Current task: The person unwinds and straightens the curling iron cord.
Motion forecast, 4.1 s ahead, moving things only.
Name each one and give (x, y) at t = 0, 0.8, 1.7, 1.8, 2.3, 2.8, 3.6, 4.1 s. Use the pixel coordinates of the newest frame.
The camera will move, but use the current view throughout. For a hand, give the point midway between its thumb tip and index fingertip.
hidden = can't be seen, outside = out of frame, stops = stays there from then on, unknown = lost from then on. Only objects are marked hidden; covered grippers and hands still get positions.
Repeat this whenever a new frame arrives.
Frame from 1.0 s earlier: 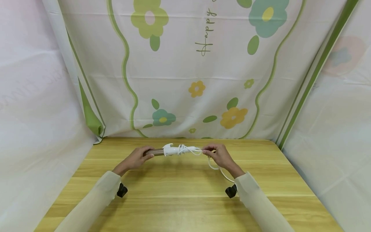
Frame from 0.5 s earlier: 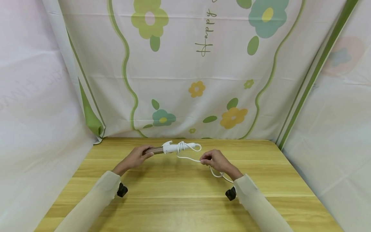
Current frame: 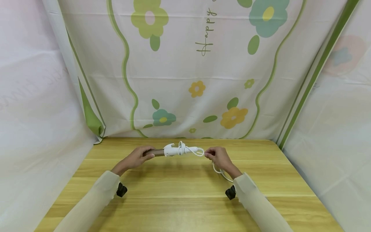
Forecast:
white curling iron with metal barrel: (170, 151) (170, 153) (165, 142) (165, 142) (164, 142) (165, 143) stops
white power cord with plug: (211, 159) (213, 150) (196, 161) (192, 164) (184, 173) (189, 174) (178, 176) (176, 173)
left hand: (155, 155) (155, 157) (148, 149) (148, 149) (148, 149) (148, 149) stops
right hand: (205, 156) (209, 144) (194, 163) (191, 166) (181, 175) (187, 175) (176, 156) (181, 157)

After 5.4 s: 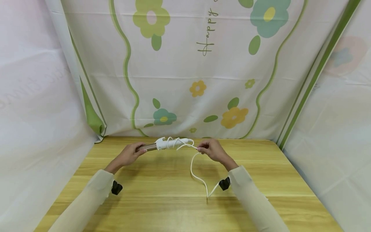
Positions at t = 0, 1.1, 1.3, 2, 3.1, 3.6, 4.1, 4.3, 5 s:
white curling iron with metal barrel: (163, 144) (165, 149) (165, 151) (164, 149) (166, 150) (164, 156) (162, 153) (160, 151) (158, 143)
white power cord with plug: (192, 163) (198, 160) (198, 157) (202, 151) (208, 159) (209, 152) (211, 146) (211, 147) (213, 160)
right hand: (197, 151) (207, 146) (208, 144) (210, 144) (213, 150) (215, 141) (219, 136) (219, 138) (214, 154)

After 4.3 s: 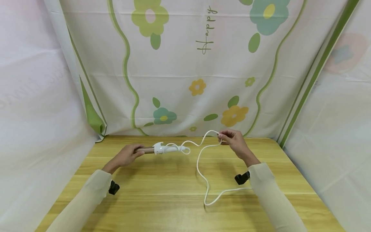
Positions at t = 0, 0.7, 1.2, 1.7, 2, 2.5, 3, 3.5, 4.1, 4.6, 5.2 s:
white curling iron with metal barrel: (161, 150) (158, 142) (158, 142) (158, 146) (157, 146) (158, 146) (158, 147) (158, 147) (158, 146) (158, 147) (153, 151)
white power cord with plug: (211, 146) (213, 159) (214, 160) (212, 158) (211, 156) (210, 155) (201, 167) (201, 167) (201, 170) (201, 168) (203, 163)
left hand: (144, 152) (141, 147) (140, 148) (141, 149) (139, 150) (140, 150) (140, 150) (141, 150) (140, 150) (140, 151) (135, 156)
right hand: (219, 136) (214, 153) (217, 150) (217, 147) (215, 147) (213, 148) (204, 147) (182, 155) (177, 159) (184, 156) (193, 146)

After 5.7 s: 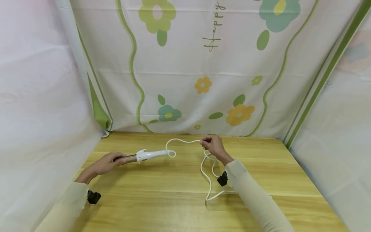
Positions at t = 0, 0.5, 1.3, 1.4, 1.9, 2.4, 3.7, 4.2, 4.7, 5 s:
white curling iron with metal barrel: (144, 155) (131, 155) (120, 155) (119, 155) (119, 156) (120, 156) (118, 155) stops
white power cord with plug: (208, 157) (207, 156) (202, 161) (202, 162) (202, 165) (204, 165) (211, 155) (216, 152) (211, 147) (211, 147)
left hand: (124, 162) (112, 165) (101, 168) stops
right hand: (200, 143) (199, 143) (188, 146) (187, 149) (201, 161) (211, 180) (257, 171) (277, 171) (271, 174) (266, 177)

